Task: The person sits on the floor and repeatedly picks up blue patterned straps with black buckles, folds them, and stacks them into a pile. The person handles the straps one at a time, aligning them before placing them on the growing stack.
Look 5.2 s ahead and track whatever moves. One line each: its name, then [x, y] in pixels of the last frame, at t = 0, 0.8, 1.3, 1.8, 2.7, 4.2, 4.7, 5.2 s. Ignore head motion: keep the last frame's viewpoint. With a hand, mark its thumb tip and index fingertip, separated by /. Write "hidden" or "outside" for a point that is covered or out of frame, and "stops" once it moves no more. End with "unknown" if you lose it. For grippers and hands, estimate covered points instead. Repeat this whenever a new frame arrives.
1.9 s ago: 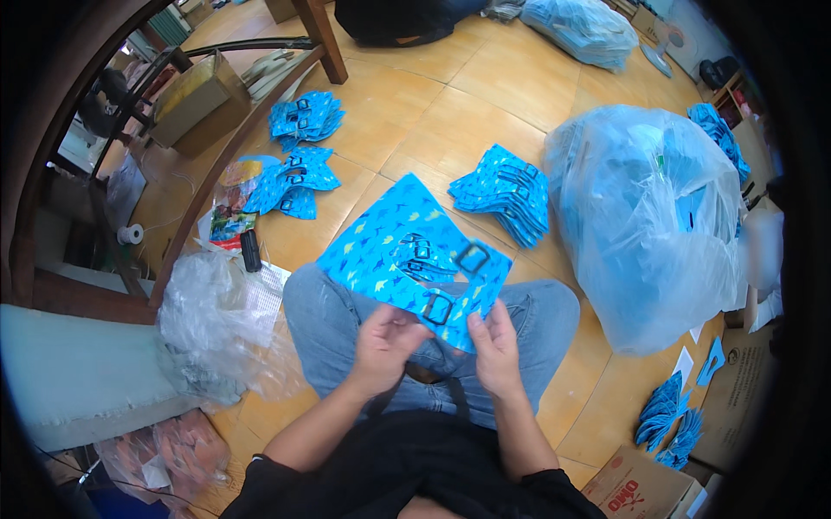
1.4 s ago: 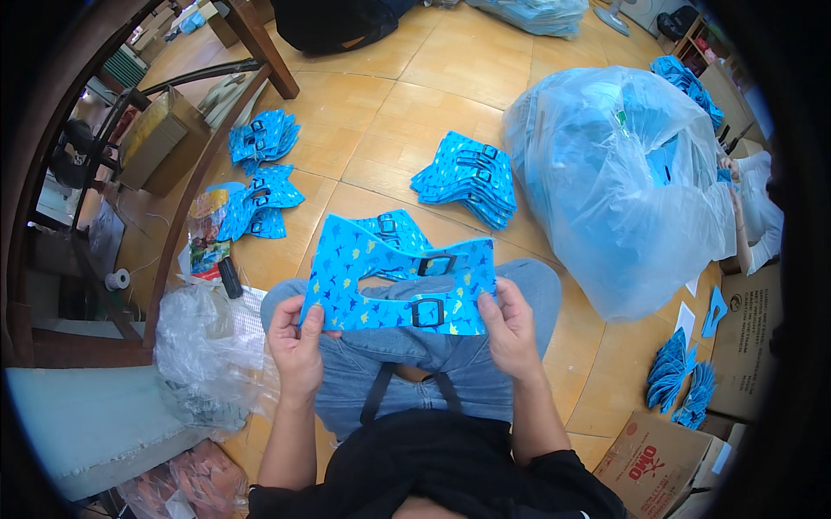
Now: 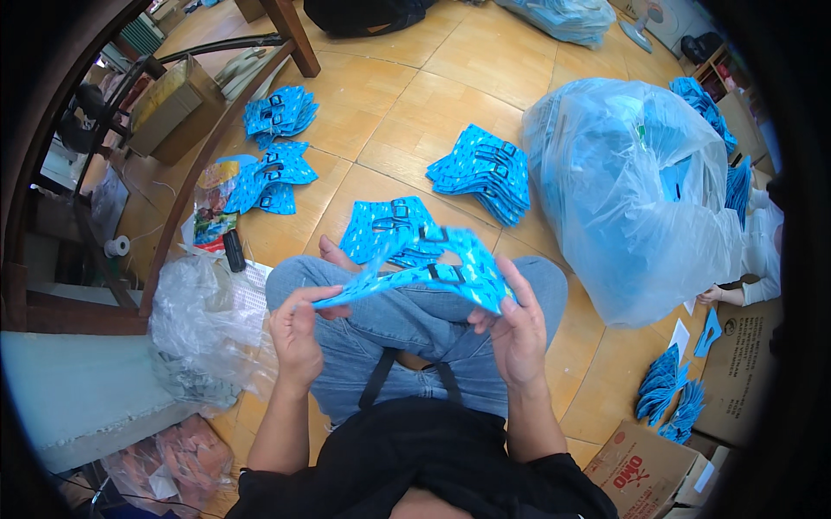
blue patterned strap with black buckles: [413, 270] [414, 299] [418, 329] [408, 335] [422, 314] [480, 161] stops
left hand: [314, 296]/[335, 295] [398, 316]/[379, 276] [411, 314]/[408, 284] [371, 291]/[400, 294] [364, 282]/[395, 280] [324, 260]/[314, 254] [324, 260]/[313, 254] [324, 261]/[321, 254]
right hand: [507, 298]/[495, 260] [454, 318]/[444, 290] [427, 338]/[408, 329] [414, 347]/[400, 325] [424, 336]/[411, 321] [472, 214]/[483, 196] [411, 253]/[420, 233] [435, 254]/[437, 236]

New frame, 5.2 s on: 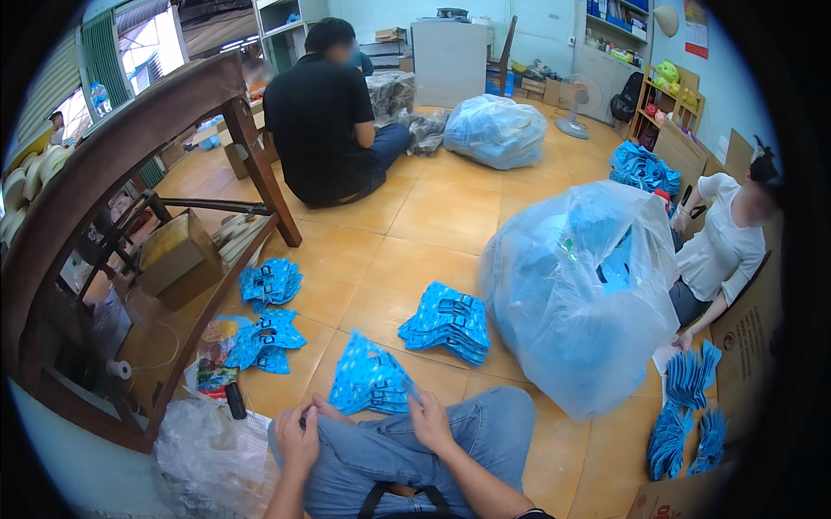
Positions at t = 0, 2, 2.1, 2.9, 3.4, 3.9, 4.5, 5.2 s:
blue patterned strap with black buckles: [369, 374] [373, 434] [376, 436] [370, 427] [377, 445] [365, 424] stops
left hand: [316, 413]/[313, 407] [370, 457]/[356, 437] [367, 454]/[357, 436] [395, 459]/[384, 417] [373, 431]/[397, 429] [339, 427]/[308, 391] [326, 428]/[324, 418] [325, 433]/[324, 422]
right hand: [410, 400]/[411, 385] [387, 452]/[373, 438] [388, 453]/[373, 439] [388, 462]/[379, 444] [395, 457]/[383, 460] [416, 451]/[401, 439] [423, 445]/[413, 431] [418, 443]/[412, 429]

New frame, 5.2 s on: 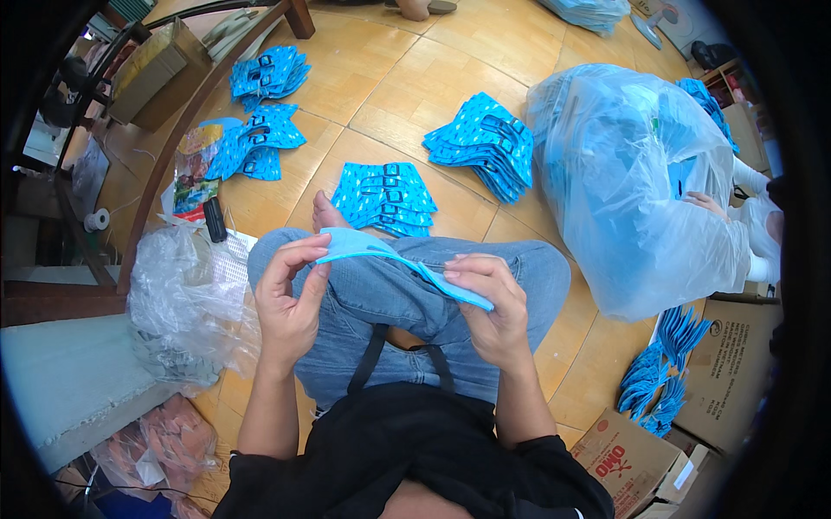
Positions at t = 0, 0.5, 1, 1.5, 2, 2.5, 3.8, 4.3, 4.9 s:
blue patterned strap with black buckles: [405, 263] [404, 247] [380, 245] [405, 225] [404, 221] [370, 233] [489, 134] stops
blue patterned strap with black buckles: [382, 188] [382, 188] [382, 188] [382, 188] [382, 188] [382, 188] [382, 188] [362, 178] outside
left hand: [324, 267]/[324, 251] [330, 282]/[319, 242] [311, 262]/[303, 237] [385, 299]/[379, 260] [378, 294]/[372, 255] [316, 255]/[322, 238] [323, 235]/[316, 228] [323, 234]/[314, 227] [338, 371]/[331, 244]
right hand: [449, 296]/[449, 276] [479, 263]/[472, 247] [444, 275]/[435, 260] [417, 310]/[399, 282] [418, 306]/[395, 282] [450, 276]/[446, 249] [390, 231]/[382, 191] [403, 209]/[411, 187] [373, 308]/[345, 283]

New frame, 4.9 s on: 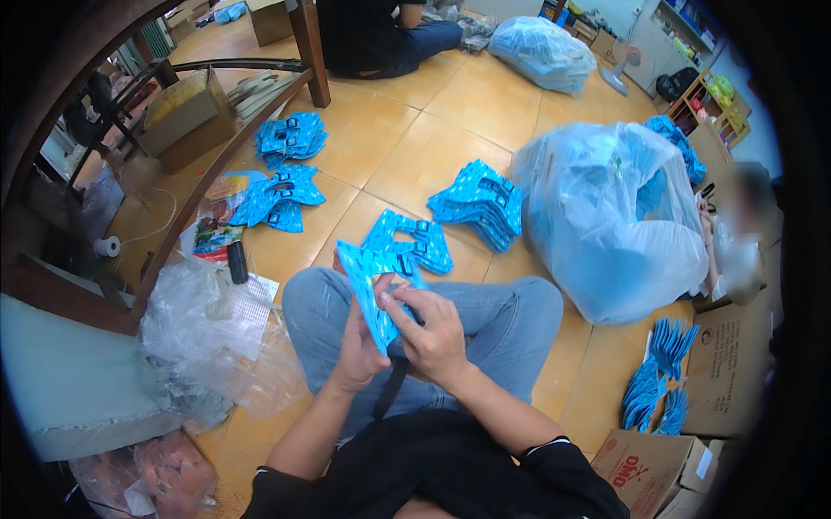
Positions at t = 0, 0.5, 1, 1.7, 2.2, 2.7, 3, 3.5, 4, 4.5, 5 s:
blue patterned strap with black buckles: [377, 288] [467, 435] [486, 385] [501, 81] [483, 111] [494, 110] [483, 113] [489, 121] [486, 120] [488, 120] [481, 120]
left hand: [388, 360]/[372, 269] [361, 351]/[395, 313] [377, 341]/[438, 320] [398, 158]/[428, 157] [401, 171]/[430, 176] [397, 169]/[423, 173] [396, 169]/[423, 171] [399, 173]/[430, 180] [396, 175]/[441, 192] [394, 176]/[439, 188] [401, 173]/[435, 181]
right hand: [404, 323]/[387, 297] [432, 395]/[440, 370] [474, 335]/[482, 314] [455, 170]/[459, 164] [459, 183]/[464, 178] [465, 182]/[473, 178] [461, 181]/[467, 172] [463, 186]/[466, 181] stops

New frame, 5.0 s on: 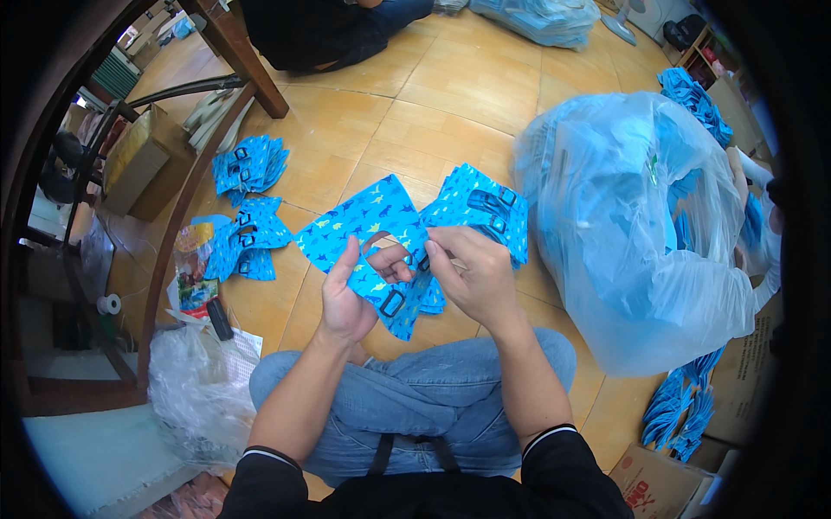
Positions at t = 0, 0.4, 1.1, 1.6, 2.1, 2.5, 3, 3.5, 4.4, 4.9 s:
blue patterned strap with black buckles: [377, 249] [371, 245] [384, 201] [402, 229] [399, 230] [408, 213] [414, 198] [418, 201] [436, 237] [423, 238]
left hand: [343, 235]/[393, 235] [343, 235]/[398, 235] [310, 216]/[322, 194] [343, 219]/[333, 207] [345, 218]/[335, 206] [342, 218]/[335, 204] [313, 214]/[347, 203] [313, 215]/[346, 199] [415, 254]/[411, 231] [404, 250]/[392, 216]
right hand: [430, 248]/[430, 235] [433, 242]/[432, 233] [470, 238]/[467, 229] [486, 232]/[488, 222] [486, 233]/[486, 224] [489, 230]/[493, 217] [500, 218]/[485, 215] [511, 216]/[492, 224] [438, 253]/[428, 233] [422, 264]/[421, 234]

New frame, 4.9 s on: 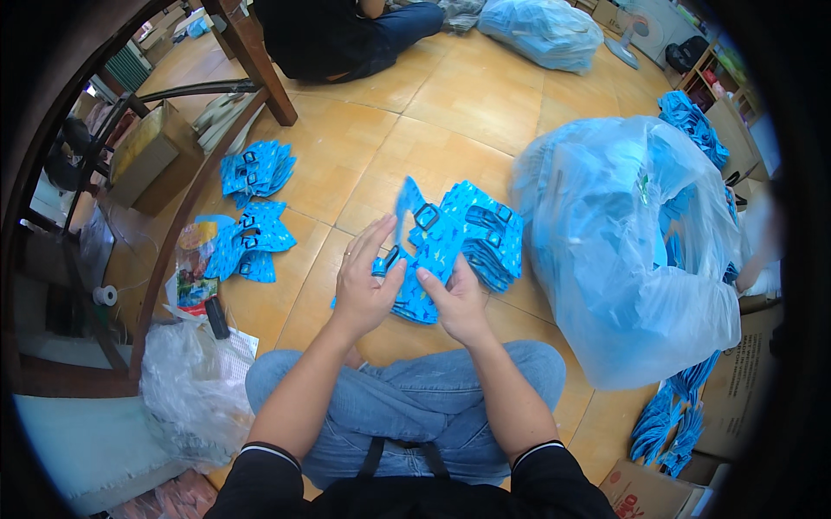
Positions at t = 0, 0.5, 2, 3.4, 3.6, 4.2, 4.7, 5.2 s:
blue patterned strap with black buckles: [423, 247] [415, 252] [474, 194] [485, 232] stops
blue patterned strap with black buckles: [403, 297] [403, 297] [403, 297] [369, 268] [330, 234] [424, 218] [413, 227] [420, 225]
left hand: [405, 257]/[395, 225] [407, 259]/[403, 233] [347, 223]/[346, 212] [408, 258]/[397, 235] [378, 235]/[382, 220] [397, 240]/[403, 237] [349, 225]/[355, 221] [345, 228]/[360, 227]
right hand: [421, 272]/[421, 243] [414, 283]/[410, 255] [519, 229]/[520, 217] [429, 266]/[429, 257] [408, 267]/[410, 241] [457, 243]/[455, 228] [469, 237]/[460, 233] [492, 228]/[487, 228]

